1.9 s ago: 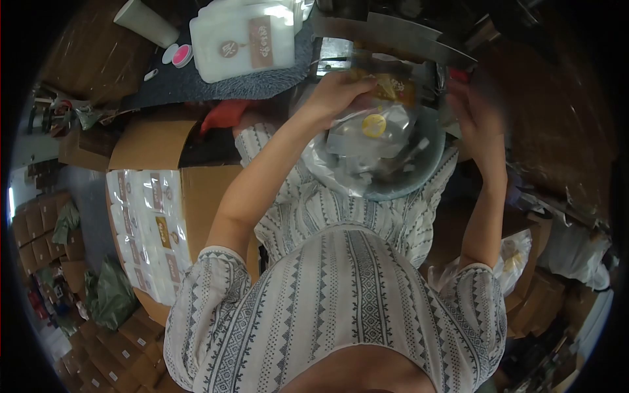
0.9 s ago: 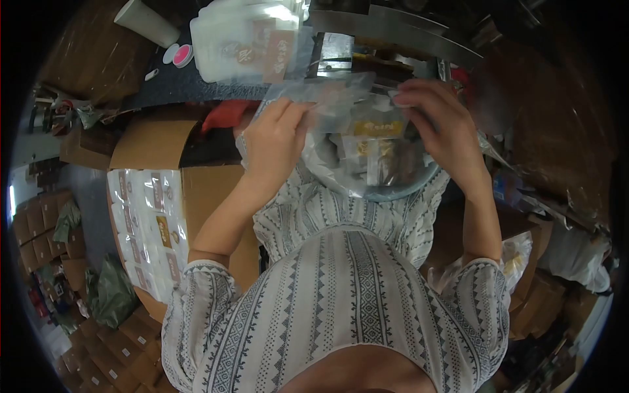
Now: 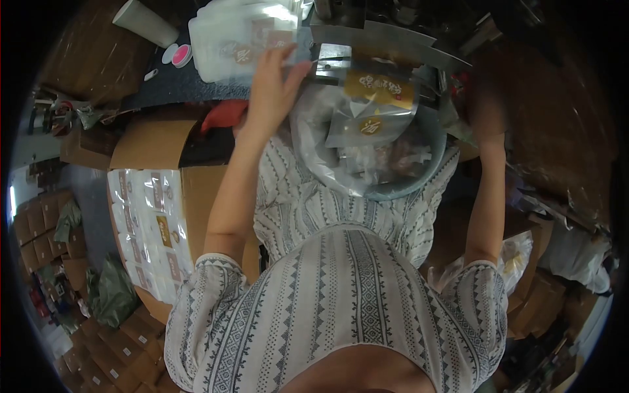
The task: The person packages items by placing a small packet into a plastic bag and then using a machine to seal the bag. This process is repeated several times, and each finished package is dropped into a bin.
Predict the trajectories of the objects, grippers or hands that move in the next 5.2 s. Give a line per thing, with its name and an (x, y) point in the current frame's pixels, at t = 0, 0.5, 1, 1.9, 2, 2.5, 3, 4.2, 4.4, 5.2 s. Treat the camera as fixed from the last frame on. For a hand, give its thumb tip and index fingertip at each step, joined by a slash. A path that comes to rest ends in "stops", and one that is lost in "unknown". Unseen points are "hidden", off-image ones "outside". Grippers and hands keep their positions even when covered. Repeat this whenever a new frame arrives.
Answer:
clear printed pouch: (258, 51) (302, 93) (328, 100) (372, 114) (372, 114) (372, 114) hidden hidden hidden hidden
clear printed pouch: hidden (245, 47) (245, 47) (245, 47) (251, 48) (298, 97) (367, 124) (367, 138) (367, 138) hidden
clear printed pouch: hidden hidden hidden hidden hidden (251, 50) (251, 50) (263, 79) (308, 91) (375, 111)
white plastic spout: hidden hidden hidden hidden hidden (376, 90) (385, 62) hidden hidden hidden
left hand: (310, 66)/(304, 59) (277, 108)/(277, 103) (304, 119)/(304, 113) (317, 66)/(302, 58) (286, 73)/(267, 59) (295, 106)/(296, 99) (364, 96)/(361, 98) (265, 102)/(262, 89) (292, 110)/(292, 101) (316, 54)/(300, 41)
right hand: (472, 101)/(469, 95) (387, 98)/(383, 80) (379, 101)/(376, 87) (476, 98)/(476, 91) (474, 98)/(477, 92) (387, 101)/(385, 83) (413, 91)/(416, 69) (466, 100)/(468, 94) (406, 105)/(402, 85) (458, 86)/(457, 74)

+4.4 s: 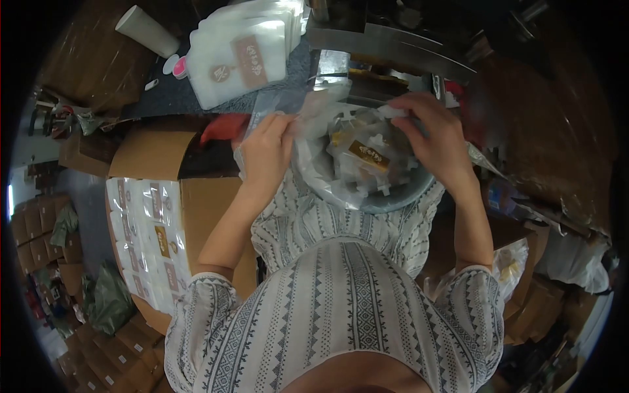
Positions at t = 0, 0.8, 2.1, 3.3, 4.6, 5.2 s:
clear printed pouch: (307, 108) (372, 127) hidden hidden hidden hidden
clear printed pouch: hidden hidden (241, 70) (371, 134) hidden hidden
clear printed pouch: hidden hidden hidden (238, 66) (370, 137) (375, 137)
clear printed pouch: hidden hidden hidden hidden (240, 64) (260, 75)
left hand: (291, 126)/(291, 117) (315, 71)/(299, 57) (334, 83)/(331, 81) (365, 101)/(364, 113) (365, 104)/(365, 107) (282, 110)/(272, 83)
right hand: (402, 122)/(398, 102) (453, 99)/(452, 88) (471, 110)/(474, 100) (457, 112)/(463, 93) (415, 120)/(416, 100) (465, 119)/(470, 119)

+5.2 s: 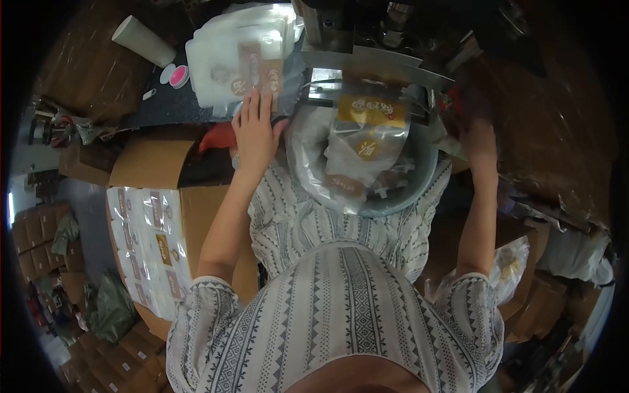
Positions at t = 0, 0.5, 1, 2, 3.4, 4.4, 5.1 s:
clear printed pouch: (255, 84) (270, 103) (318, 123) (367, 144) (367, 144) (367, 144) hidden
clear printed pouch: (231, 72) (231, 72) (231, 72) (231, 72) (257, 96) (311, 125) (326, 134)
left hand: (278, 117)/(267, 91) (262, 123)/(263, 114) (304, 140)/(303, 134) (300, 83)/(300, 82) (272, 119)/(265, 95) (305, 137)/(304, 133) (331, 148)/(330, 141)
right hand: (460, 120)/(466, 119) (463, 121)/(463, 115) (412, 127)/(416, 106) (341, 182)/(343, 162) (455, 120)/(452, 104) (449, 117)/(447, 109) (377, 132)/(370, 112)

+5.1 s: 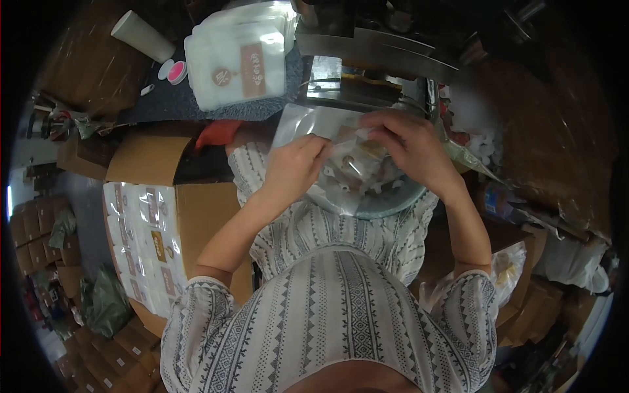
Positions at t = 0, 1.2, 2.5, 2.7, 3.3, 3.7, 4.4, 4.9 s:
clear printed pouch: (322, 135) (360, 137) hidden hidden hidden hidden hidden hidden
clear printed pouch: (238, 75) (285, 121) (361, 137) (361, 137) hidden hidden hidden hidden
clear printed pouch: hidden (237, 74) (251, 106) (289, 119) (362, 135) (365, 126) hidden hidden
clear printed pouch: hidden hidden (237, 72) (237, 72) (237, 72) (244, 75) (343, 156) (363, 143)
white plastic spout: (366, 132) (370, 84) hidden hidden hidden hidden hidden hidden
white plastic spout: hidden (412, 118) (376, 96) (370, 93) hidden hidden hidden hidden
white plastic spout: hidden hidden hidden (394, 122) (371, 78) hidden hidden hidden
left hand: (327, 149)/(326, 141) (278, 132)/(278, 127) (257, 121)/(257, 108) (287, 127)/(289, 122) (362, 99)/(365, 107) (275, 108)/(264, 88) (349, 146)/(346, 147) (295, 90)/(292, 80)
right hand: (374, 133)/(368, 113) (411, 125)/(417, 111) (463, 110)/(460, 104) (409, 129)/(404, 114) (433, 121)/(430, 99) (453, 120)/(457, 110) (387, 122)/(381, 105) (455, 134)/(455, 125)

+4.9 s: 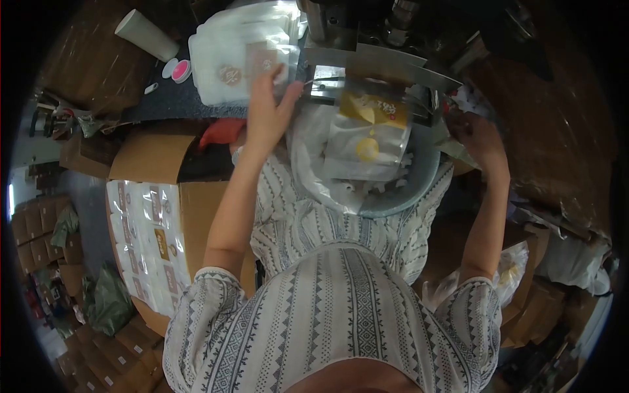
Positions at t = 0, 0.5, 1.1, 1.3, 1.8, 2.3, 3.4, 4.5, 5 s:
clear printed pouch: (246, 72) (268, 109) (305, 119) (334, 126) (365, 141) (366, 130) hidden hidden hidden
clear printed pouch: hidden (242, 71) (242, 71) (242, 71) (242, 71) (242, 72) (368, 138) hidden hidden
clear printed pouch: hidden hidden hidden hidden hidden hidden (242, 72) (342, 144) (367, 134)
white plastic spout: hidden hidden (465, 109) (402, 121) (380, 81) hidden hidden hidden hidden
left hand: (299, 88)/(296, 79) (274, 125)/(273, 120) (310, 136)/(308, 133) (324, 139)/(321, 138) (368, 123)/(370, 122) (280, 99)/(258, 75) (361, 110)/(362, 120) (339, 148)/(339, 141) (326, 85)/(319, 81)
right hand: (458, 133)/(458, 124) (456, 118)/(457, 112) (460, 118)/(462, 106) (407, 130)/(409, 111) (416, 116)/(418, 96) (462, 117)/(459, 98) (426, 114)/(426, 94) (371, 135)/(369, 112) (452, 107)/(451, 93)

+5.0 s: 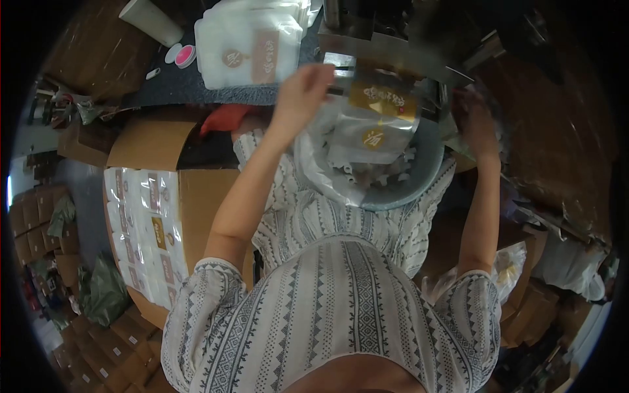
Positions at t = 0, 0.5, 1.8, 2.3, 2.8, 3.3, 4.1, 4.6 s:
clear printed pouch: (249, 57) (271, 94) (377, 130) (377, 130) hidden hidden hidden hidden
clear printed pouch: hidden (249, 55) (272, 70) (299, 99) (364, 145) (376, 118) (376, 118) hidden
clear printed pouch: hidden hidden (249, 54) (249, 54) (249, 54) (249, 54) (256, 77) (357, 139)
white plastic spout: hidden hidden hidden (451, 110) (391, 102) hidden hidden hidden
left hand: (336, 73)/(329, 70) (271, 110)/(271, 103) (296, 102)/(288, 73) (291, 113)/(291, 111) (354, 134)/(353, 129) (320, 65)/(305, 54) (272, 106)/(271, 100) (356, 136)/(354, 130)
right hand: (459, 104)/(459, 90) (465, 113)/(469, 103) (453, 97)/(454, 88) (446, 117)/(448, 104) (387, 115)/(385, 98) (452, 87)/(455, 76) (384, 123)/(383, 105) (382, 118)/(380, 100)

